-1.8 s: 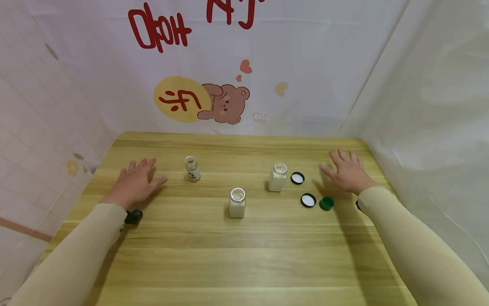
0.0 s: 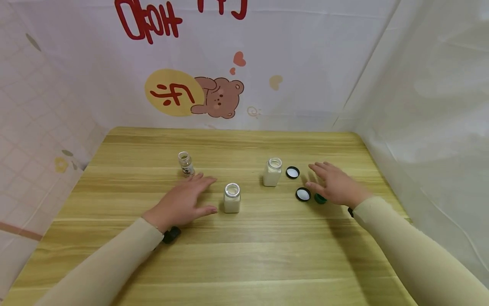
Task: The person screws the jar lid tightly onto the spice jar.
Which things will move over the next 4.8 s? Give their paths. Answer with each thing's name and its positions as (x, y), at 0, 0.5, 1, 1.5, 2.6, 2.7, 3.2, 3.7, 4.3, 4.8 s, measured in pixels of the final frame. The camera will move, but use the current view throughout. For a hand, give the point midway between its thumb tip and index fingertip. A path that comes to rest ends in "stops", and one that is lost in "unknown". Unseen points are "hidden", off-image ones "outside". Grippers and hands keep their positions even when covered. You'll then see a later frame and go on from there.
black jar lid with white liner: (303, 194) (303, 194) (303, 194) (303, 194) (294, 196) (293, 196) (286, 195) (276, 191) (267, 189) (259, 189)
left hand: (216, 196) (225, 198) (229, 199) stops
right hand: (310, 176) (302, 194) (303, 196) (304, 195) (297, 200) (296, 201) (289, 198) (280, 196) (270, 192) (261, 192)

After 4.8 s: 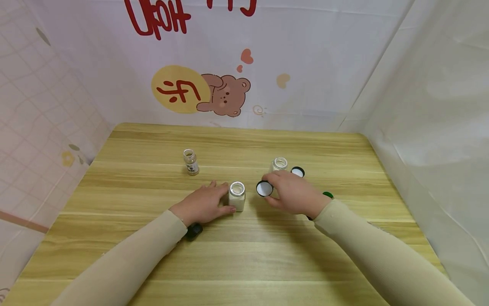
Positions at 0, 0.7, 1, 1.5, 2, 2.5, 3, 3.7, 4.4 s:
black jar lid with white liner: (264, 189) (257, 189) (254, 189) (254, 189) (253, 188) (252, 188) (250, 186) (246, 187) (240, 188)
right hand: (266, 191) (257, 191) (254, 192) (253, 192) (252, 191) (251, 191) (248, 191) (242, 190) (238, 192)

